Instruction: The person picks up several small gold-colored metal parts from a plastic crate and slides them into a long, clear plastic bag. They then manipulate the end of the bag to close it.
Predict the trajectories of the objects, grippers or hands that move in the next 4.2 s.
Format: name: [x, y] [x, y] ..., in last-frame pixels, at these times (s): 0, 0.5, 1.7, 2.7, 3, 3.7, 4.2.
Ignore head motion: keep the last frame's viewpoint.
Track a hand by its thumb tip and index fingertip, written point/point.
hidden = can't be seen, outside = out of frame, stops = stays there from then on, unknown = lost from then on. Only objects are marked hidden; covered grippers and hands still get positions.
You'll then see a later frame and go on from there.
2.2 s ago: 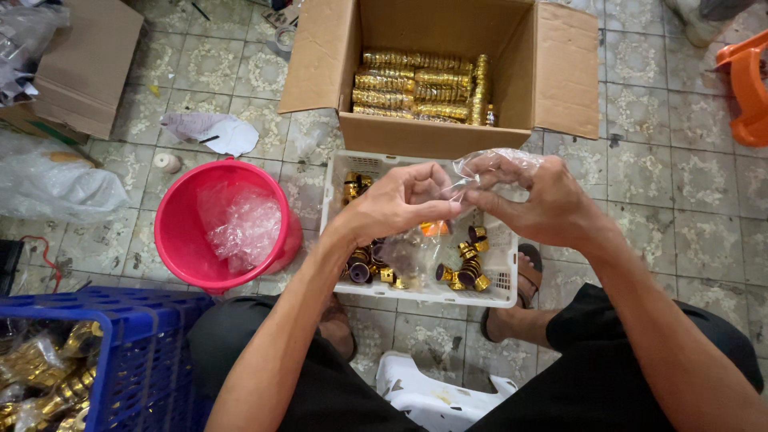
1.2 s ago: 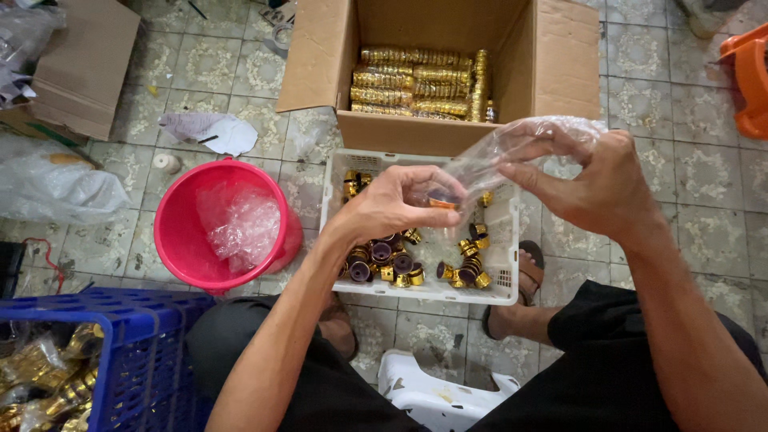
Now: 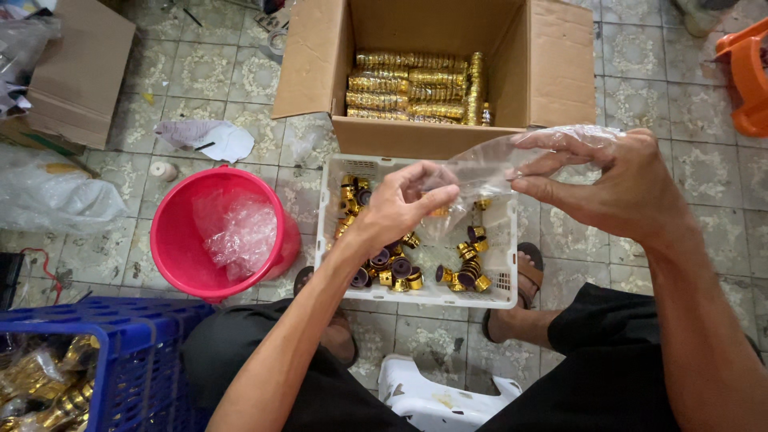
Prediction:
long clear plastic bag: [504, 162] [517, 144] [513, 199] [493, 224] [483, 214] [481, 182] [485, 183]
gold metal cap: [438, 206] [430, 178] [450, 181] [452, 180] [455, 184] [451, 166] [445, 175]
left hand: [455, 194]/[455, 186] [451, 202]/[437, 160] [449, 197]/[435, 166] [460, 195]/[444, 167] [467, 199]/[448, 169] [441, 184]/[431, 164] [422, 171]/[433, 173]
right hand: [517, 188]/[520, 150] [542, 159]/[544, 152] [552, 153]/[558, 138] [459, 201]/[465, 194] [460, 186]/[469, 179] [452, 202]/[464, 150] [444, 199]/[460, 162]

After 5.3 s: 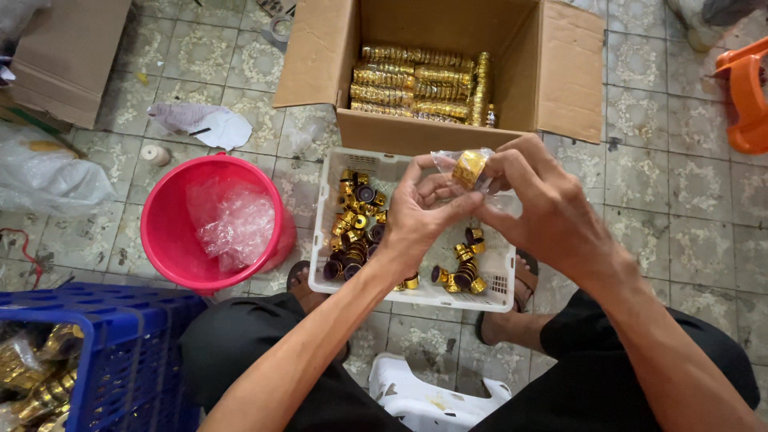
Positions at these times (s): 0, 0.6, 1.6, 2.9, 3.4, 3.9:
long clear plastic bag: [502, 192] [507, 183] [505, 184] [488, 151] [494, 151] [493, 143]
gold metal cap: [468, 168] [460, 176] [468, 169] [402, 167] [399, 171] [390, 150]
left hand: [484, 198]/[456, 161] [461, 185]/[456, 148] [455, 177]/[445, 141] [419, 180]/[415, 162] [416, 191]/[415, 160] [383, 145]/[399, 123]
right hand: [470, 199]/[485, 180] [466, 205]/[471, 159] [473, 177]/[487, 171] [564, 157]/[593, 113] [567, 133]/[573, 131] [591, 148]/[597, 140]

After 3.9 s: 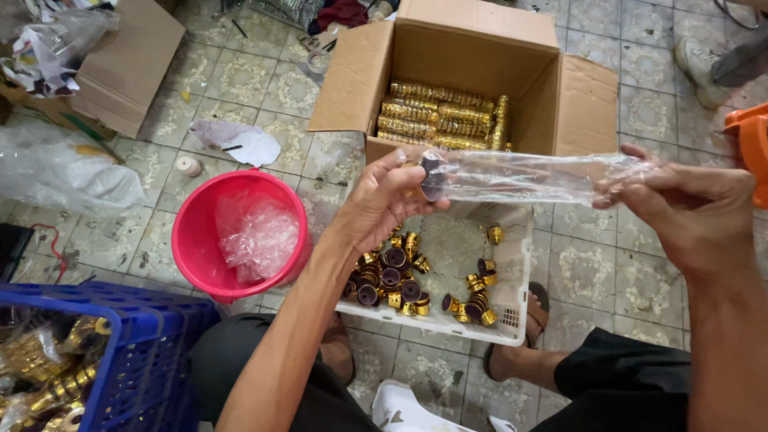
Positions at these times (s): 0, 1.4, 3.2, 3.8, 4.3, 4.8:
long clear plastic bag: [522, 178] [535, 183] [518, 177] [533, 161] [493, 157] [455, 143]
gold metal cap: [427, 176] [441, 197] [409, 172] [422, 157] [397, 160] [363, 156]
gold metal cap: hidden hidden hidden hidden [599, 183] [613, 207]
left hand: [422, 172]/[436, 153] [457, 210]/[454, 181] [425, 182]/[432, 171] [447, 166]/[445, 150] [418, 167]/[417, 149] [380, 156]/[385, 143]
right hand: [611, 188]/[617, 181] [595, 185]/[622, 148] [547, 189]/[544, 191] [510, 227]/[506, 216] [613, 177]/[605, 194] [640, 201]/[620, 209]

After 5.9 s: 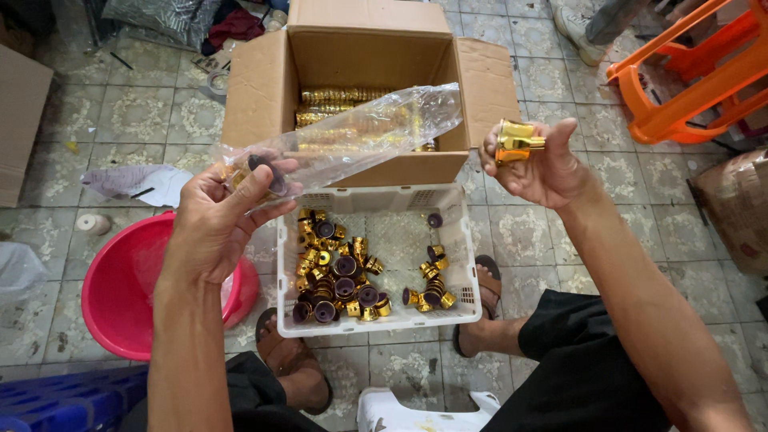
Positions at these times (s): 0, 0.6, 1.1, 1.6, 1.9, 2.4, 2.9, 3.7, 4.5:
long clear plastic bag: [348, 138] [353, 131] [362, 119] [349, 122] [359, 131] [382, 147] [390, 170] [388, 183] [431, 173]
gold metal cap: [252, 175] [247, 168] [233, 158] [238, 158] [252, 163] [279, 171] [302, 188] [316, 203] [371, 202]
gold metal cap: [515, 142] hidden hidden hidden hidden [523, 117] [480, 134] [418, 184] [419, 183]
left hand: [267, 169]/[274, 152] [265, 171]/[272, 153] [255, 158]/[256, 143] [260, 159]/[263, 141] [276, 164]/[281, 145] [305, 172]/[302, 160] [332, 195]/[326, 174] [339, 204]/[342, 190] [377, 208]/[385, 190]
right hand: [574, 116]/[485, 143] [421, 228]/[428, 227] [362, 236]/[358, 232] [342, 240]/[332, 231] [353, 222]/[356, 227] [548, 115]/[535, 117] [497, 149]/[490, 164] [459, 212]/[434, 165] [463, 199]/[443, 166]

